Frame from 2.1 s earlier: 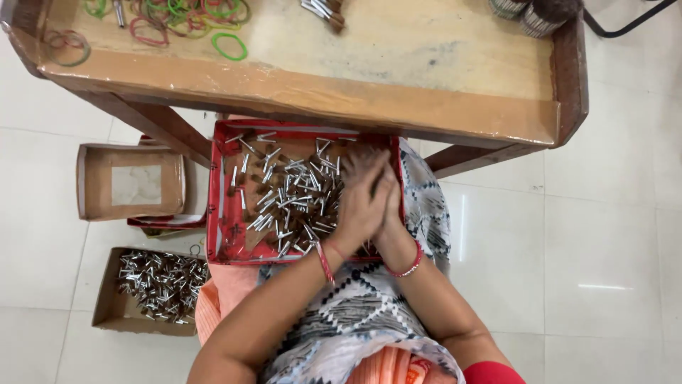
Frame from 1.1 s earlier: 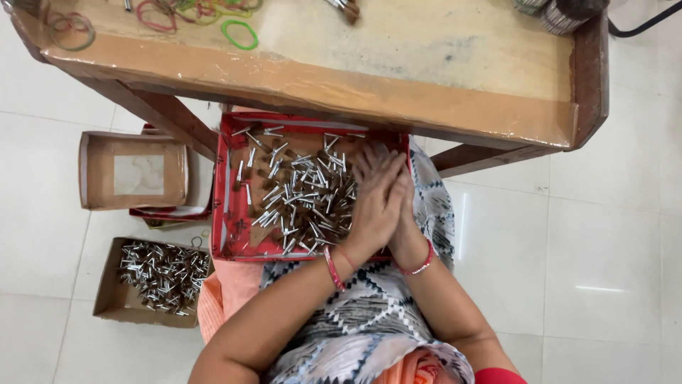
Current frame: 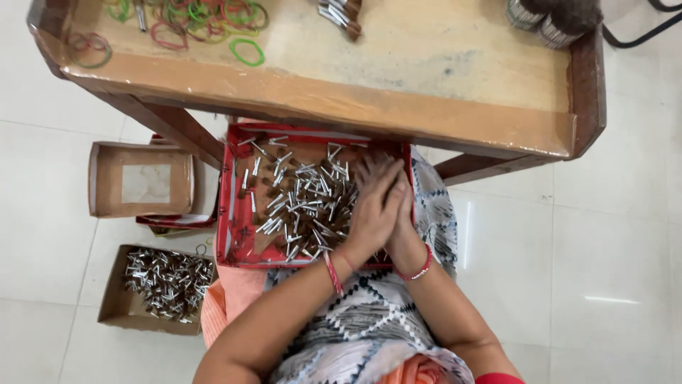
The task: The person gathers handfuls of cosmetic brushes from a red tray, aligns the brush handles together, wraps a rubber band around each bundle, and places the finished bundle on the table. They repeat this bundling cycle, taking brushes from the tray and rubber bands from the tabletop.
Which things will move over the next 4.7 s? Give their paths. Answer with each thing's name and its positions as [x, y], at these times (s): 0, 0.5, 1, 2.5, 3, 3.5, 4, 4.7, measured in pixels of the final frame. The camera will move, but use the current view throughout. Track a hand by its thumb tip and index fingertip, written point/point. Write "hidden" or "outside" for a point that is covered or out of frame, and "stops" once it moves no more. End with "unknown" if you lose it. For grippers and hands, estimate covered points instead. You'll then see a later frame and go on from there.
left hand: [401, 188]/[400, 163] [377, 158]/[377, 139] [404, 184]/[405, 161] [375, 167]/[382, 151] [366, 162]/[370, 144] [369, 166]/[373, 149] [378, 175]/[386, 157] [396, 190]/[398, 167]
right hand: [405, 177]/[380, 152] [403, 181]/[378, 156] [394, 169]/[367, 157] [398, 172]/[371, 162] [398, 171]/[371, 160] [398, 166]/[358, 158] [397, 166]/[357, 155] [404, 163]/[356, 157]

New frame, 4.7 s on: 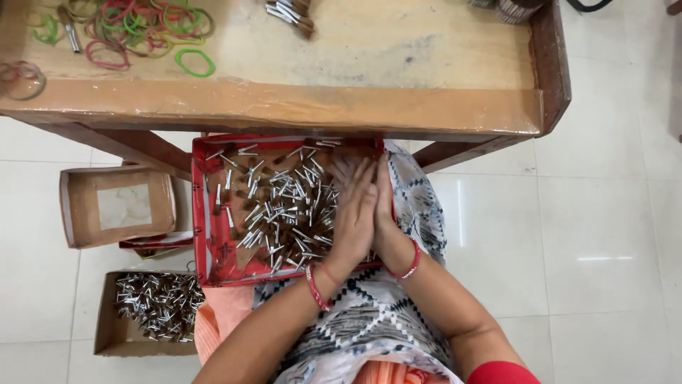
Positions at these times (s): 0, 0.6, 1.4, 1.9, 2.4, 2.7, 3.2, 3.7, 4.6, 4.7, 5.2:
bunch of small brush heads: hidden hidden hidden [346, 216] [339, 229] [343, 234] hidden hidden hidden hidden hidden
left hand: [371, 187]/[371, 163] [361, 177]/[366, 158] [356, 184]/[362, 162] [335, 196]/[355, 161] [313, 232]/[331, 170] [328, 238]/[347, 178] [343, 170]/[341, 144] [362, 189]/[360, 158] [285, 242]/[295, 233] [275, 230]/[284, 220] [274, 213]/[283, 200]
right hand: [377, 159]/[329, 157] [371, 172]/[335, 174] [364, 181]/[339, 167] [379, 178]/[346, 165] [392, 213]/[335, 183] [397, 214]/[342, 178] [369, 175]/[339, 177] [369, 180]/[337, 177] [373, 286]/[367, 279] [370, 290]/[369, 280] [354, 239]/[349, 220]

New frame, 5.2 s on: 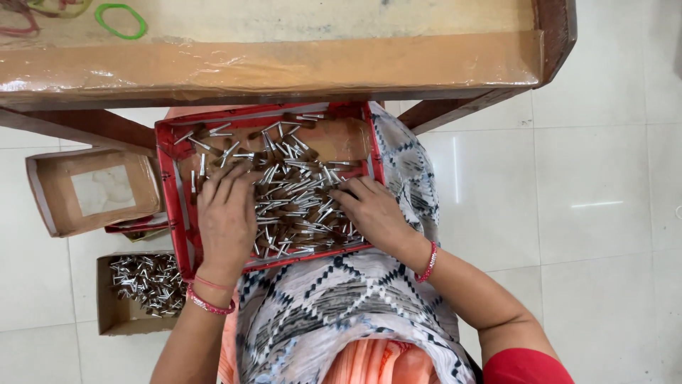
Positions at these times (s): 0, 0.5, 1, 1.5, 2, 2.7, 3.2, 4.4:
left hand: [248, 189]/[257, 174] [293, 227]/[293, 217] [280, 195]/[280, 183] [256, 160]/[260, 146] outside outside outside outside
right hand: [340, 210]/[333, 191] [340, 199]/[341, 188] outside outside outside [345, 10]/outside [345, 15]/outside [275, 44]/outside

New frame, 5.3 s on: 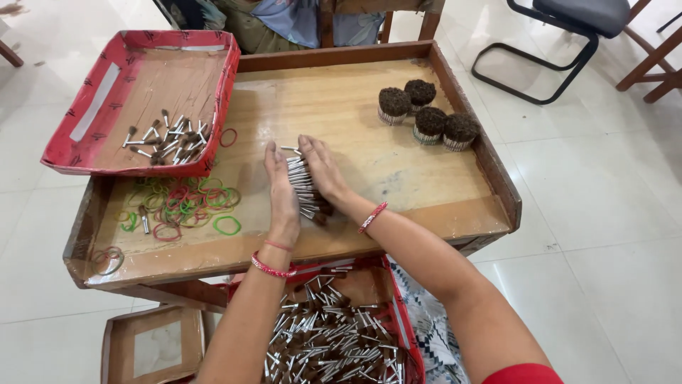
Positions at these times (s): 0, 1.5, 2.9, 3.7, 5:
bundle of brown brushes with silver ferrules: [307, 196] [338, 186] [329, 300] [328, 295] [322, 304]
left hand: [276, 157]/[272, 142] [291, 257]/[278, 234] [309, 301]/[296, 278] [336, 316]/[327, 319] [327, 298]/[318, 278]
right hand: [301, 141]/[300, 136] [328, 188]/[322, 181] [341, 278]/[319, 273] [349, 268]/[321, 274] [335, 294]/[309, 293]

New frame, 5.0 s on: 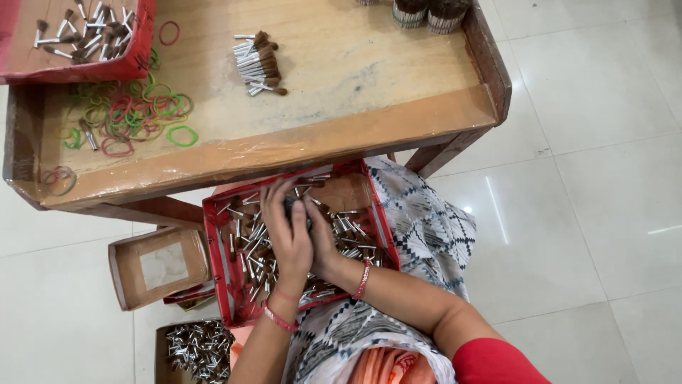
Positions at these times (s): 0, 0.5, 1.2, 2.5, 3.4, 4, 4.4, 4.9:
bundle of brown brushes with silver ferrules: [296, 211] hidden hidden hidden [329, 205] [331, 205] [329, 205] [320, 215]
left hand: [297, 203]/[290, 185] [318, 208]/[314, 187] [320, 183]/[316, 166] [350, 191]/[340, 175] [323, 232]/[318, 228] [322, 232]/[317, 227] [323, 229]/[318, 227] [289, 202]/[292, 185]
right hand: [313, 204]/[287, 205] [318, 200]/[300, 195] [348, 192]/[326, 186] [352, 191]/[323, 181] [342, 183]/[324, 181] [355, 178]/[325, 179] [350, 181]/[322, 182] [336, 191]/[313, 189]

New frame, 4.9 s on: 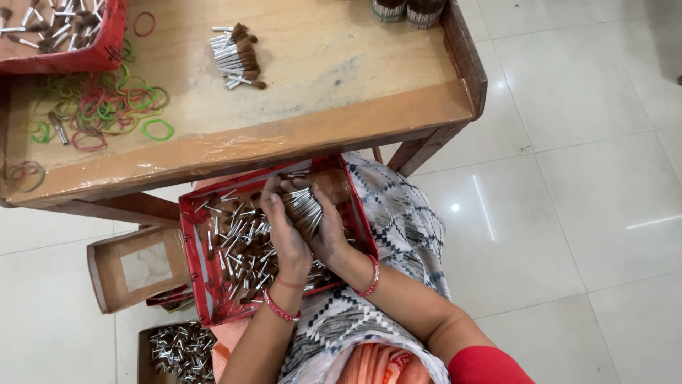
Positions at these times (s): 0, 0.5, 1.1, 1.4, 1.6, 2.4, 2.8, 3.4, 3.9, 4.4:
bundle of brown brushes with silver ferrules: [303, 210] hidden hidden hidden hidden hidden hidden [317, 201] [309, 206] [305, 210]
left hand: [270, 197]/[274, 180] [311, 190]/[304, 173] [335, 196]/[327, 176] [327, 185]/[323, 168] [340, 197]/[333, 176] [333, 188]/[328, 168] [327, 191]/[326, 170] [292, 182]/[297, 167] [304, 231]/[298, 225] [278, 221]/[272, 213]
right hand: [318, 186]/[296, 184] [319, 196]/[297, 191] [333, 183]/[311, 174] [332, 181]/[310, 176] [334, 179]/[310, 174] [333, 181]/[314, 171] [332, 184]/[310, 178] [331, 180]/[303, 175] [325, 182]/[303, 177] [323, 182]/[302, 180]

